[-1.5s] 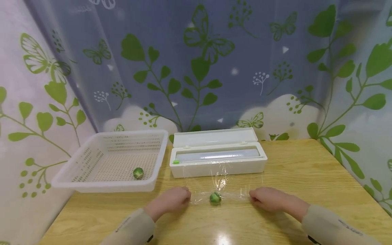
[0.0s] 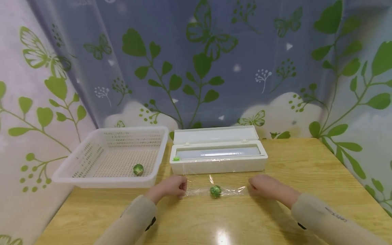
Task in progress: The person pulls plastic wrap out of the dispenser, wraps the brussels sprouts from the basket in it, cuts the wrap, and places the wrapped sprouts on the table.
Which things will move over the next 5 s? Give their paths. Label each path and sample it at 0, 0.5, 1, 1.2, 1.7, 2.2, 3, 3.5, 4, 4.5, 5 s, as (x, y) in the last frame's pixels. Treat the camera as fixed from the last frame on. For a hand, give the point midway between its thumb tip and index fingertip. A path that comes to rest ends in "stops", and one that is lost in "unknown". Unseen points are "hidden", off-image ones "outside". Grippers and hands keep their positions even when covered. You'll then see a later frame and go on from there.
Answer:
green brussels sprout: (216, 191) (215, 191) (215, 190) (215, 190) (215, 189) (215, 184) stops
left hand: (185, 188) (186, 186) (185, 189) (185, 193) (186, 187) (186, 180) (185, 180) (185, 168) (184, 155) stops
right hand: (251, 185) (254, 185) (251, 187) (252, 189) (252, 187) (251, 179) (250, 178) (251, 181) (248, 180) (242, 176) (230, 172)

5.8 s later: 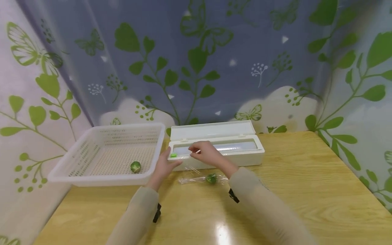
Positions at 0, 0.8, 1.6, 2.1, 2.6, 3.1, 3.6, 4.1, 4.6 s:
green slide cutter: (173, 155) (173, 155) (173, 155) (173, 155) (173, 155) (173, 156) (176, 155) (179, 154) (185, 154)
right hand: (190, 152) (178, 153) (177, 154) (176, 154) (175, 153) (175, 154) (177, 155) (180, 154) (186, 154)

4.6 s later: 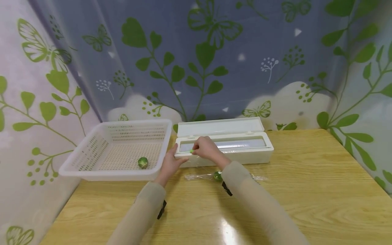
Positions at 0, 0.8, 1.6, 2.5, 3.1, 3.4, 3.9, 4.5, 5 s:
green slide cutter: (192, 151) (201, 151) (222, 151) (244, 149) (247, 149) (249, 148) (262, 148) stops
right hand: (193, 151) (201, 151) (222, 150) (243, 149) (246, 149) (247, 148) (259, 147) (261, 146) (264, 147)

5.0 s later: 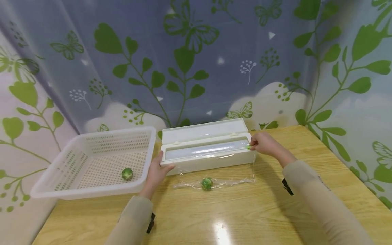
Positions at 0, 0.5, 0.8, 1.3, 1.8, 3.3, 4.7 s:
left hand: (169, 156) (169, 155) (169, 156) (179, 167) (176, 179) (175, 186) (177, 182)
right hand: (249, 147) (251, 147) (249, 146) (246, 149) (240, 153) (244, 171) (242, 173)

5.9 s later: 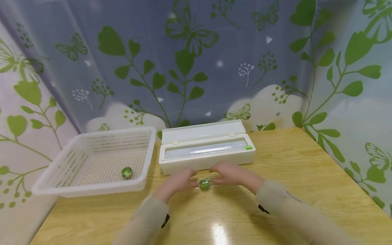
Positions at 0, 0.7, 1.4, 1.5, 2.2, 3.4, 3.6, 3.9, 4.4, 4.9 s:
green brussels sprout: (205, 184) (204, 182) (204, 179) (204, 176) (213, 156) (215, 192) (217, 190) (218, 190) stops
sheet of clear plastic wrap: (206, 183) (204, 182) (204, 179) (204, 176) (215, 165) (214, 197) (218, 195) (219, 194) (218, 188) (222, 186)
left hand: (198, 177) (203, 184) (202, 171) (201, 174) (200, 168) (211, 191) (212, 189) (213, 184) (211, 183) (215, 187)
right hand: (211, 174) (205, 183) (205, 179) (204, 176) (213, 156) (215, 188) (219, 183) stops

